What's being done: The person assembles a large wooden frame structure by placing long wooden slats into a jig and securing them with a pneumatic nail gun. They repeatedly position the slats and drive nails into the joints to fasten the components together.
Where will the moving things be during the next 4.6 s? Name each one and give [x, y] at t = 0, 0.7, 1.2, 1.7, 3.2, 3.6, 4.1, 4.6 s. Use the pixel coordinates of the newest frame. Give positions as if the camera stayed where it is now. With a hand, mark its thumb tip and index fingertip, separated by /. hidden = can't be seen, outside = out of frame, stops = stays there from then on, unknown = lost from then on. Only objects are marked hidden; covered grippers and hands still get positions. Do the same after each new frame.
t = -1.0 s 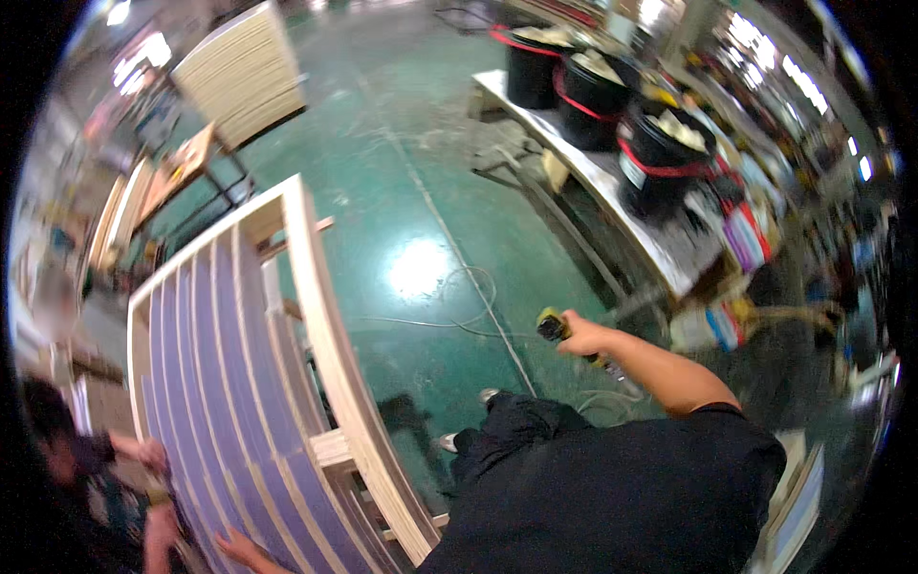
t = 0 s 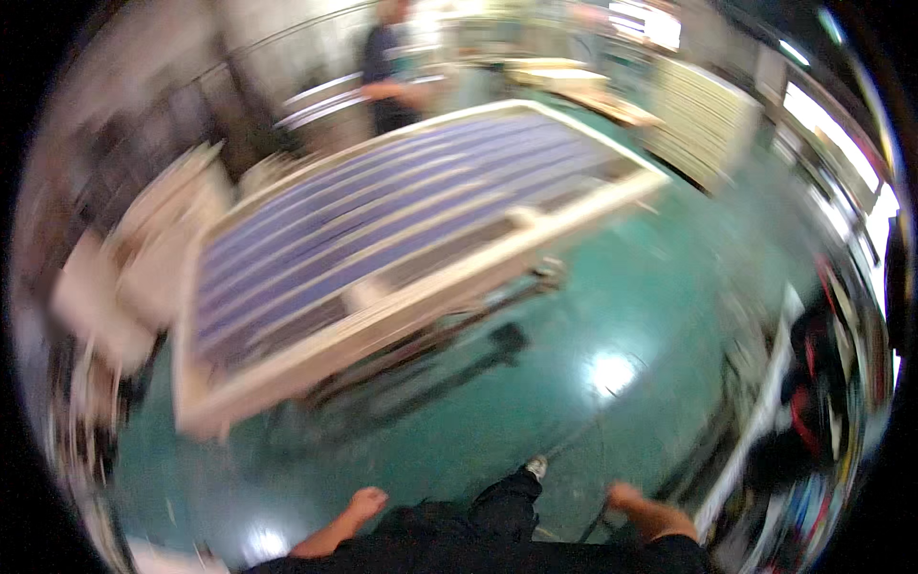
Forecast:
long pale wooden beam: hidden hidden hidden [219, 573] [169, 564] [163, 567] [95, 510] [45, 359]
left hand: [389, 495]/[387, 499] outside outside outside outside/[180, 561] [166, 569]/[172, 560] [91, 514]/[90, 505] [125, 460]/[109, 435]
right hand: [612, 500]/[616, 487] [384, 476]/[387, 470] [231, 551]/[229, 542] outside/[226, 565] outside outside outside/[238, 548] unknown

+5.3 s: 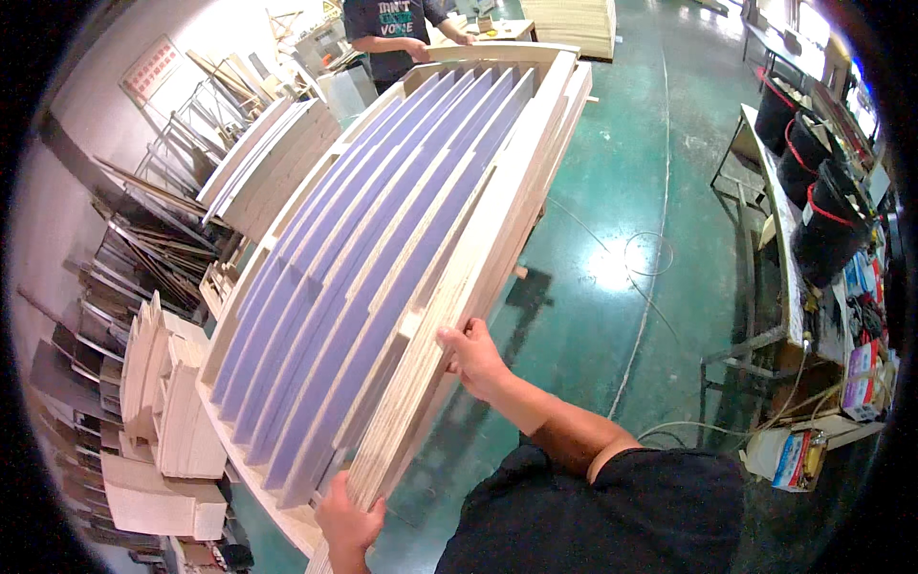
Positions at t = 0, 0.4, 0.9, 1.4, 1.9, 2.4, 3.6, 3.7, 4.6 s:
long pale wooden beam: [445, 316] [494, 213] [516, 195] [484, 230] [449, 342] [443, 345] [288, 252] [276, 257] [386, 92]
left hand: [381, 504]/[345, 475] [414, 399]/[382, 368] [437, 376]/[405, 349] [436, 375]/[405, 354] [452, 355]/[434, 327] [449, 350]/[436, 326] [257, 303]/[238, 293] [249, 299]/[231, 290] [416, 310]/[416, 308]
right hand: [438, 331]/[449, 322] [481, 237]/[490, 245] [491, 224]/[501, 233] [483, 230]/[492, 218] [524, 235]/[486, 223] [520, 235]/[490, 221] [347, 168]/[326, 157] [335, 170]/[315, 161] [516, 249]/[522, 246]

